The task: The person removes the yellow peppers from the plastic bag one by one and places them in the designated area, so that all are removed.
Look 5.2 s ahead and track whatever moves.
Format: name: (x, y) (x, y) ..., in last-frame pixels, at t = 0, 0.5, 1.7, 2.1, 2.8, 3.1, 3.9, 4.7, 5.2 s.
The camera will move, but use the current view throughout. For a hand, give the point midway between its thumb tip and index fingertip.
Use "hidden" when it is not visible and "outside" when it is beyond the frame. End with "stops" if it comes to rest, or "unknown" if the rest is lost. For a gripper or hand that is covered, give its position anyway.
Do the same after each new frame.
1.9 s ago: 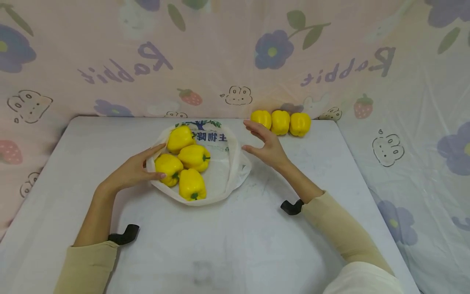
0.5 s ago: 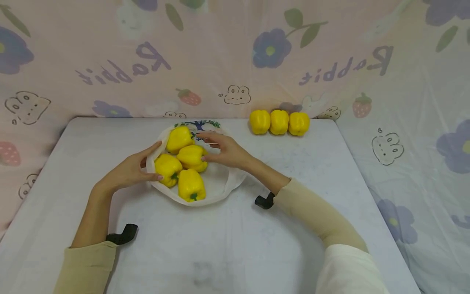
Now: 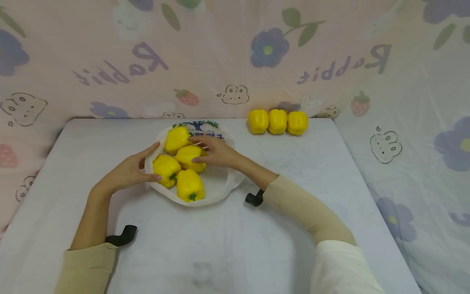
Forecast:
yellow bell pepper: (190, 158) (190, 158) (203, 141) (212, 135) (232, 132) (241, 132) (258, 141) (263, 142) (264, 142)
right hand: (191, 150) (189, 156) (200, 140) (211, 133) (233, 130) (243, 129) (260, 136) (265, 136) (269, 130)

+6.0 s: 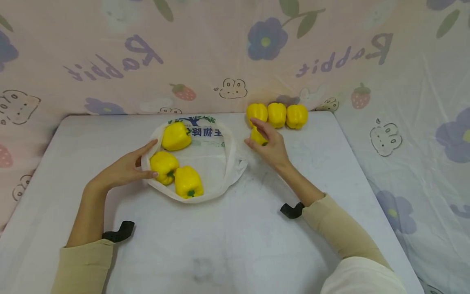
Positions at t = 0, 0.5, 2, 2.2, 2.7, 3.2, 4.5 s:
yellow bell pepper: (188, 182) (188, 182) (188, 184) (188, 184) (188, 182) (196, 172) (244, 144)
right hand: (251, 131) (232, 143) (186, 178) (187, 180) (187, 178) (196, 167) (248, 138)

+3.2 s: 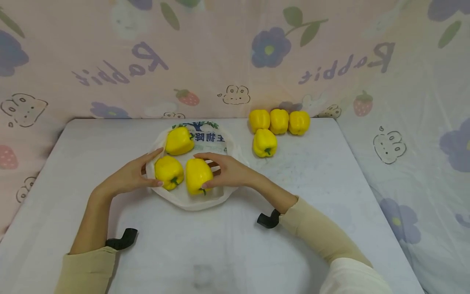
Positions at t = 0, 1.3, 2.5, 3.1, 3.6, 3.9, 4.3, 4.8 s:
yellow bell pepper: (199, 176) (248, 149) (283, 131) (290, 133) (291, 139) (289, 141) stops
right hand: (200, 172) (251, 144) (288, 126) (297, 128) (298, 134) stops

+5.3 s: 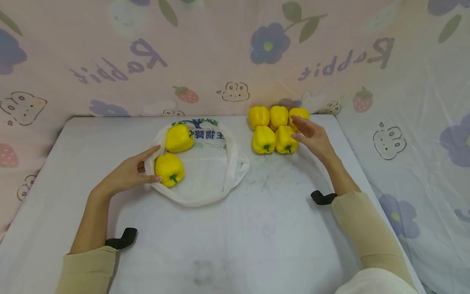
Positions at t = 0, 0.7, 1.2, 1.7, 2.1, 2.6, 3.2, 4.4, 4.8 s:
right hand: (296, 126) (273, 128) (250, 137) (227, 144) (213, 150) (197, 160) (178, 163) (168, 164) (173, 160)

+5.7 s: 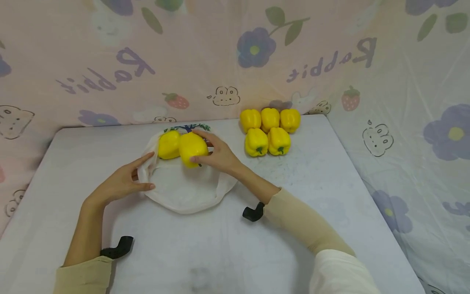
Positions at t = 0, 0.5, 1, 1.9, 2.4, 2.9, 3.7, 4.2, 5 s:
yellow bell pepper: (193, 150) (208, 142) (223, 136) (257, 127) (275, 123) (291, 124) (301, 129) (301, 133) (299, 140)
right hand: (192, 144) (209, 136) (224, 131) (260, 123) (278, 119) (297, 119) (309, 123) (309, 129) (307, 136)

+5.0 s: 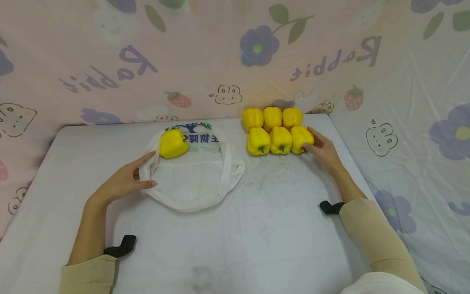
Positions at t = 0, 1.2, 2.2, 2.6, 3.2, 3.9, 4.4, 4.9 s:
left hand: (155, 168) (154, 163) (157, 158) stops
right hand: (309, 135) (296, 122) (254, 125) (237, 129) (214, 132) (197, 135) (184, 138) (179, 138)

